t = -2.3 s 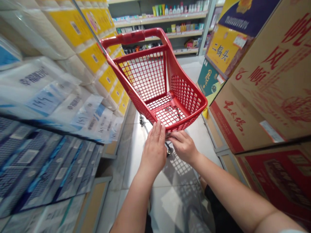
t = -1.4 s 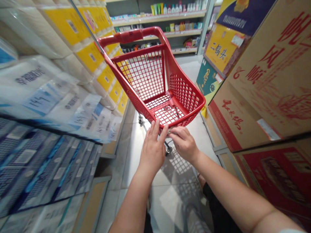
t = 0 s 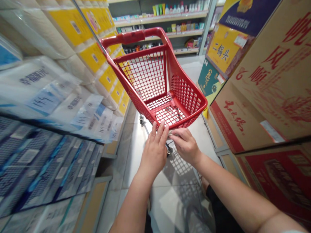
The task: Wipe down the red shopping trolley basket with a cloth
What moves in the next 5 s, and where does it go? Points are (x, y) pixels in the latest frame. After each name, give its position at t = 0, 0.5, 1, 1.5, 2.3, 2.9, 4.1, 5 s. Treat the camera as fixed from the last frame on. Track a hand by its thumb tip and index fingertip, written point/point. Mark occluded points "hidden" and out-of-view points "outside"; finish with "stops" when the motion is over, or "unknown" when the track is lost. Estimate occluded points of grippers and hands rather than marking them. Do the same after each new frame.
red shopping trolley: (157, 87) (157, 87) (157, 87) (158, 87) (154, 90) (153, 88) (154, 88) (149, 90)
small pale cloth: (171, 133) (171, 135) (171, 135) (171, 133) (165, 134) (166, 134) (167, 135) (164, 141)
left hand: (162, 145)/(169, 126) (162, 145)/(169, 126) (162, 144)/(169, 126) (161, 144)/(168, 127) (156, 146)/(162, 131) (157, 144)/(162, 130) (161, 142)/(164, 128) (154, 147)/(157, 132)
right hand: (174, 139)/(167, 139) (172, 139)/(167, 139) (175, 139)/(168, 139) (177, 136)/(169, 135) (172, 139)/(163, 137) (172, 140)/(163, 139) (173, 138)/(166, 138) (165, 144)/(162, 144)

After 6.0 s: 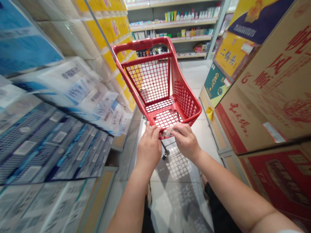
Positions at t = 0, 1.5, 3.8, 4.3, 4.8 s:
red shopping trolley: (158, 89) (162, 89) (131, 130) (135, 122) (148, 105)
left hand: (157, 138)/(163, 129) (158, 138)/(159, 121) (144, 156)/(146, 145) (151, 150)/(159, 140) (150, 136)/(151, 122)
right hand: (177, 134)/(168, 133) (179, 129)/(174, 126) unknown

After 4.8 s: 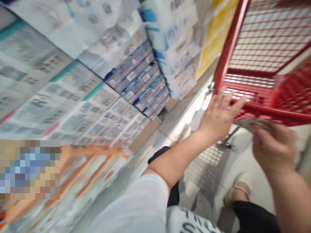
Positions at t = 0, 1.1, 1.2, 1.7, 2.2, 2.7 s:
red shopping trolley: (267, 68) (298, 43) (300, 43) (308, 40) (310, 39) outside
small pale cloth: (254, 125) (247, 120) (247, 120) (254, 120) (281, 108) (279, 118)
left hand: (230, 113)/(243, 98) (231, 116)/(250, 101) (231, 116)/(251, 101) (242, 116)/(254, 99) (243, 116)/(253, 101) (244, 120)/(255, 105)
right hand: (247, 127)/(243, 130) (253, 127)/(244, 121) (253, 127)/(243, 121) (258, 127)/(249, 121) (272, 118)/(292, 103) (276, 127)/(271, 120)

